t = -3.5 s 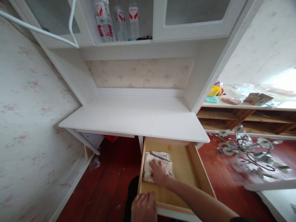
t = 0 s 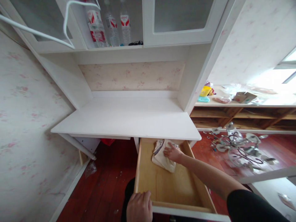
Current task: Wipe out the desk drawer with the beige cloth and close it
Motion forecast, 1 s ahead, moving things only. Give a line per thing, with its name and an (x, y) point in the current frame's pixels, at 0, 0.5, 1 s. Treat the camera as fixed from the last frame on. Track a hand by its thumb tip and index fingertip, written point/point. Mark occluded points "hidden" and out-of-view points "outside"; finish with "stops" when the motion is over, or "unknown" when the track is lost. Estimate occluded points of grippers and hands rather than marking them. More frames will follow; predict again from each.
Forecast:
beige cloth: (165, 155) (171, 170) (181, 193)

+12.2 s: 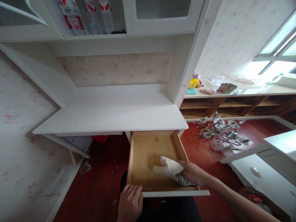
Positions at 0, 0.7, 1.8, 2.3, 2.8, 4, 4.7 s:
beige cloth: hidden (128, 144) (138, 182) (184, 184) hidden hidden (127, 177)
left hand: (138, 191)/(143, 189) (131, 198)/(135, 190) (132, 191)/(131, 184) (139, 180)/(139, 174) (138, 180)/(140, 176) (136, 180)/(138, 176) (111, 194)/(112, 189)

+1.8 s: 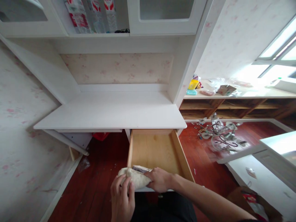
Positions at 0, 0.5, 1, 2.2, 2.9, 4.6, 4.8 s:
beige cloth: (136, 177) (181, 179) hidden hidden (126, 172) (128, 187) (153, 184)
left hand: (131, 185)/(130, 178) (138, 175)/(138, 170) (137, 175)/(138, 171) (135, 175)/(137, 172) (110, 187)/(112, 183) unknown
right hand: (149, 186)/(145, 184) (201, 183)/(187, 178) unknown

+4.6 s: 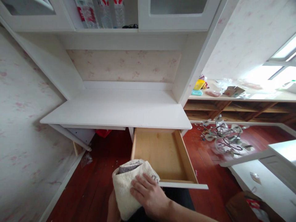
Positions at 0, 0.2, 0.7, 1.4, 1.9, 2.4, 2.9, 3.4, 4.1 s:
beige cloth: (132, 186) (157, 184) (195, 171) (187, 155) (171, 140) (166, 136) (160, 132) (136, 133) (171, 134)
wooden drawer with white front: (161, 155) (161, 154) (159, 149) (161, 133) (154, 131) stops
right hand: (138, 201)/(130, 191) (168, 195)/(157, 187) (218, 189)/(207, 171) (186, 157)/(185, 153) (171, 139)/(171, 137) unknown

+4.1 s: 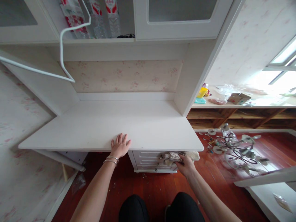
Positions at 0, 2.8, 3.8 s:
beige cloth: (179, 158) (173, 161) (140, 128)
right hand: (177, 156)/(178, 150) (172, 158)/(173, 155) (140, 139)/(141, 137)

